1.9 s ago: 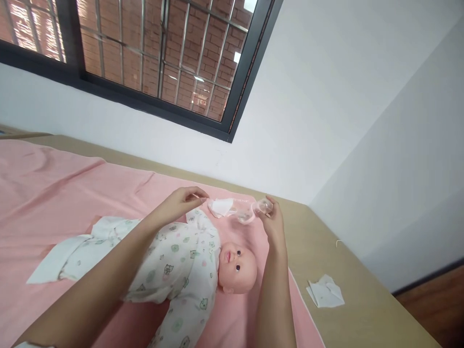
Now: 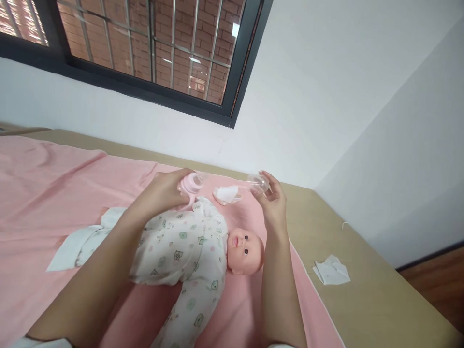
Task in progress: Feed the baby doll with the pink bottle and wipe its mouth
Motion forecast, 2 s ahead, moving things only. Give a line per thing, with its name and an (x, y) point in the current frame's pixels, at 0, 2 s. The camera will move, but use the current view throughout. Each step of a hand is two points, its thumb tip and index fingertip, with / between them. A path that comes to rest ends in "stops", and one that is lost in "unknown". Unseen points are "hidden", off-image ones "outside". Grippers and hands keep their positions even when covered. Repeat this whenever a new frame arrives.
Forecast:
pink baby bottle: (188, 185) (162, 183)
clear bottle cap: (259, 184) (266, 222)
left hand: (185, 196)/(195, 182) (171, 187)/(159, 175)
right hand: (251, 189)/(260, 173) (281, 214)/(277, 216)

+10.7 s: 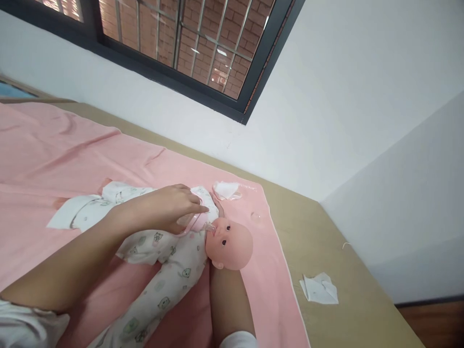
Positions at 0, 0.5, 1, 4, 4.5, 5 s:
pink baby bottle: hidden hidden (189, 207) (165, 176) stops
baby doll in white pajamas: hidden (166, 237) (167, 235) hidden (175, 250) (175, 241)

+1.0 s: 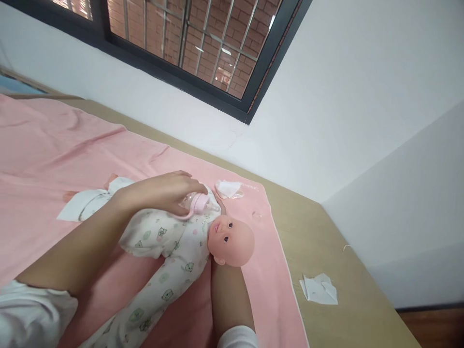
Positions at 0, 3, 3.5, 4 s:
pink baby bottle: (194, 204) (169, 173) stops
baby doll in white pajamas: (170, 230) hidden (179, 245) (180, 235)

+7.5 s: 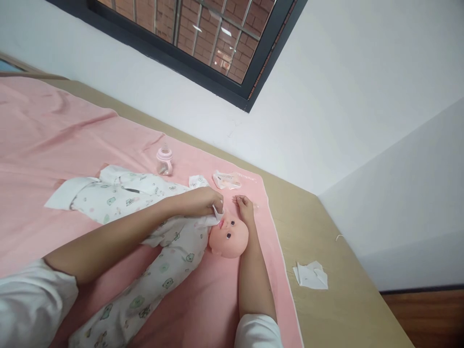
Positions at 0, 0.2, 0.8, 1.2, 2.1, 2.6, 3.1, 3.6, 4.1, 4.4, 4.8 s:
left hand: (209, 210)/(216, 220) (209, 211)/(216, 222) (212, 215)/(212, 226) (209, 209)/(217, 222) (209, 209)/(218, 221) (209, 212)/(212, 223) (205, 213)/(209, 224) (206, 205)/(212, 215) (204, 207)/(211, 215) (203, 208)/(207, 217) (202, 213)/(205, 221)

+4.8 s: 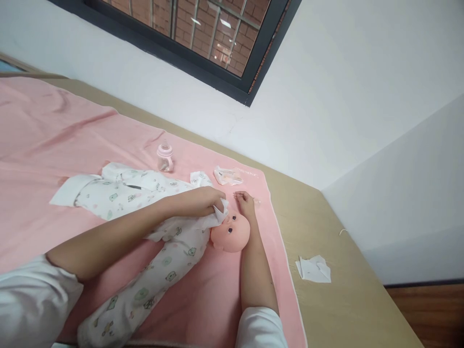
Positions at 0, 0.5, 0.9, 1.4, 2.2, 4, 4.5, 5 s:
white tissue: (219, 214) (221, 211) (222, 210) (221, 214) (210, 186) (228, 174) stops
left hand: (204, 208)/(207, 216) (208, 204)/(220, 215) (210, 205)/(222, 215) (210, 209)/(220, 222) (200, 179)/(213, 190) (168, 159)/(165, 140) (166, 164)/(169, 149) (169, 160)/(174, 150)
right hand: (238, 195)/(236, 193) (238, 195)/(236, 193) (238, 195)/(236, 193) (238, 195)/(236, 193) (210, 194)/(211, 181) (240, 176)/(236, 168) (254, 204)/(260, 191) (258, 193)/(263, 193)

